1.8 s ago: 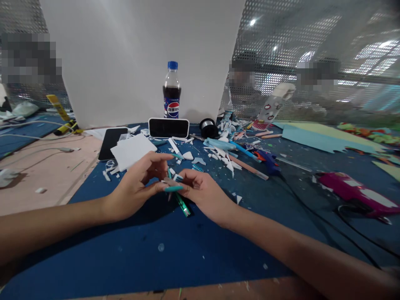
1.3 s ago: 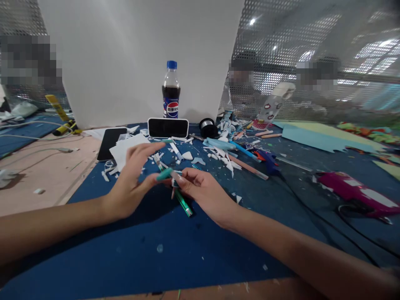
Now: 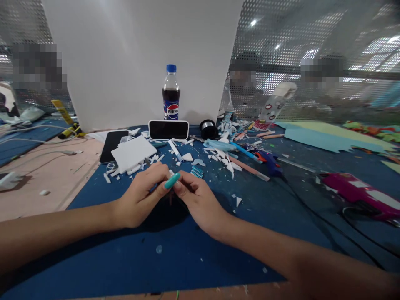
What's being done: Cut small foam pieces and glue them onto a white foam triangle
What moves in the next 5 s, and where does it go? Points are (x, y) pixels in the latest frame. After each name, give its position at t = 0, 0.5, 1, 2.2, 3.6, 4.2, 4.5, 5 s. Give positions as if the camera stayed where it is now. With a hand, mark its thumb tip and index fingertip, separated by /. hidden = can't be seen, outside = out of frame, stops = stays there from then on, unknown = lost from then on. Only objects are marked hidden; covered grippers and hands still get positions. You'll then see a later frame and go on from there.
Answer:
green craft knife: hidden (184, 208) (180, 191) hidden hidden (182, 196) (196, 171) (203, 171)
small blue striped foam piece: hidden hidden hidden (172, 189) (170, 190) (169, 166) hidden hidden
left hand: (172, 179)/(168, 193) (170, 173)/(166, 189) (164, 166)/(166, 153) (175, 202)/(174, 155) (173, 201)/(176, 158) (159, 164)/(163, 153) (159, 154)/(163, 154) (168, 160)/(171, 165)
right hand: (171, 179)/(176, 194) (171, 175)/(165, 186) (176, 170)/(177, 187) (171, 181)/(184, 201) (171, 184)/(186, 203) (191, 163)/(189, 182) (209, 144)/(212, 170) (209, 151)/(217, 168)

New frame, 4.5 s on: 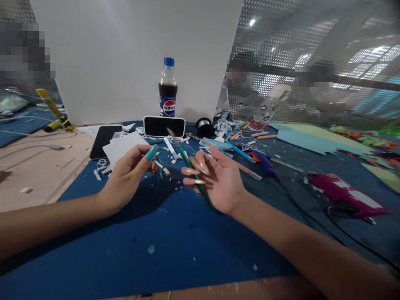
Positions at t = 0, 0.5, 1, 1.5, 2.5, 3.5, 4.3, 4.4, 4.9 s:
green craft knife: (192, 170) (199, 170) (214, 182) (211, 168) (197, 184) (197, 178) (189, 184) stops
small blue striped foam piece: hidden hidden hidden (165, 172) (159, 165) (156, 165) (160, 169) stops
left hand: (153, 152)/(158, 151) (163, 158)/(165, 163) (165, 162)/(167, 161) (169, 180)/(173, 165) (165, 170)/(174, 167) (166, 174)/(163, 168) (166, 176)/(169, 175) stops
right hand: (205, 142)/(208, 169) (206, 150)/(213, 167) (190, 155)/(185, 147) (199, 148)/(192, 130) (183, 171)/(179, 143) (183, 162)/(181, 174) (175, 175)/(182, 191) stops

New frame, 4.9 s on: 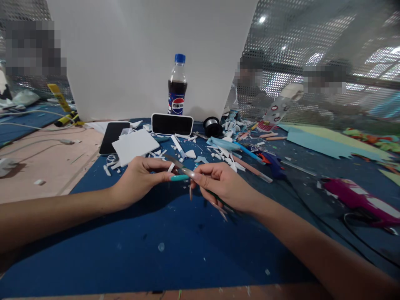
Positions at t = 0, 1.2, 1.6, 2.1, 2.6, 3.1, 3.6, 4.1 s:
green craft knife: (201, 184) (201, 186) (201, 187) (201, 187) (201, 188) (205, 167) (196, 177) (236, 152)
small blue striped foam piece: (171, 167) (171, 171) (173, 173) (173, 174) (174, 176) (175, 176) (179, 181) hidden
left hand: (177, 175)/(182, 173) (176, 178)/(182, 172) (177, 179)/(182, 174) (177, 180)/(181, 176) (178, 182)/(182, 175) (180, 187)/(180, 181) (181, 189)/(184, 178) (168, 152)/(177, 145)
right hand: (187, 173)/(193, 191) (187, 178)/(192, 196) (187, 182)/(192, 197) (188, 182)/(192, 199) (187, 183)/(191, 200) (189, 171)/(196, 186) (181, 183)/(189, 194) (222, 141)/(219, 142)

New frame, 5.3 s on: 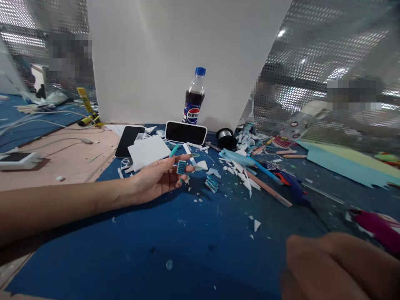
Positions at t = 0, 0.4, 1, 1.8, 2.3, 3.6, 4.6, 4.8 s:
green craft knife: hidden (287, 173) (247, 178) (249, 174) (247, 177) (246, 181) stops
small blue striped foam piece: (181, 167) (183, 168) (189, 200) (192, 213) (191, 202) (211, 192) stops
left hand: (175, 155)/(188, 157) (183, 160)/(189, 159) (200, 217)/(205, 201) (188, 216)/(213, 203) (190, 205)/(193, 183) (189, 216)/(209, 213) (170, 163)/(180, 141) (169, 163)/(173, 144)

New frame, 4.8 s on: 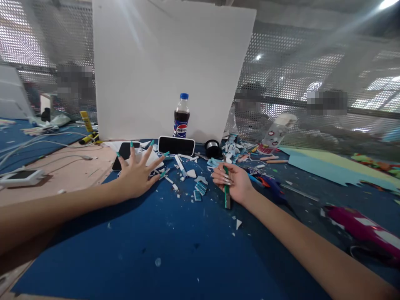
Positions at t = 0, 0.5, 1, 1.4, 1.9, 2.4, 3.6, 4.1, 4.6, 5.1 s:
green craft knife: (226, 185) (227, 184) (226, 184) (227, 185) (226, 183) (226, 186) hidden (210, 174) (212, 179) (210, 179)
white foam sheet: (147, 160) (152, 158) (158, 160) (160, 161) (161, 162) (146, 163) stops
small white and teal foam triangle: (191, 173) (191, 173) (191, 173) (191, 173) (191, 173) (191, 173) (191, 173) (191, 172) (191, 170) (171, 179)
left hand: (161, 173)/(164, 156) (159, 169)/(168, 154) (156, 172)/(179, 164) (154, 172)/(179, 164) (160, 172)/(169, 152) (151, 169)/(169, 159) (176, 183)/(186, 170) (192, 177)/(198, 174) (187, 165)/(190, 166) (168, 178)/(171, 172)
right hand: (220, 163)/(231, 171) (223, 163)/(231, 170) (223, 164)/(231, 170) (223, 164)/(232, 170) (223, 165)/(231, 171) (221, 165)/(228, 173) (213, 176)/(212, 171) (216, 179)/(211, 175) (212, 182)/(210, 177) (210, 179)/(213, 176)

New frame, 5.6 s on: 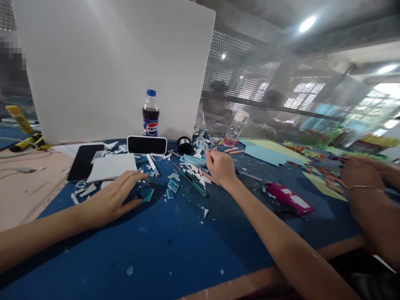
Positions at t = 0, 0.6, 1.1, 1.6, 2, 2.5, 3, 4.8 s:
small white and teal foam triangle: (146, 194) (143, 194) (141, 194) (138, 195) (137, 195) (135, 196) (136, 195) (141, 199)
white marker with blue ends: (152, 165) (152, 165) (152, 165) (152, 165) (150, 161) (146, 164) (162, 227) (188, 184)
left hand: (141, 196)/(148, 178) (142, 198)/(148, 182) (140, 197)/(147, 180) (141, 199)/(147, 179) (142, 195)/(144, 181) (132, 180)/(136, 168) (132, 209)/(133, 211) (130, 207)/(136, 193)
right hand: (206, 152)/(208, 163) (201, 160)/(204, 171) (191, 161)/(190, 165) (155, 160)/(160, 159) (149, 162)/(154, 158) (136, 166)/(143, 166) (136, 211)/(151, 219) (182, 169)/(174, 191)

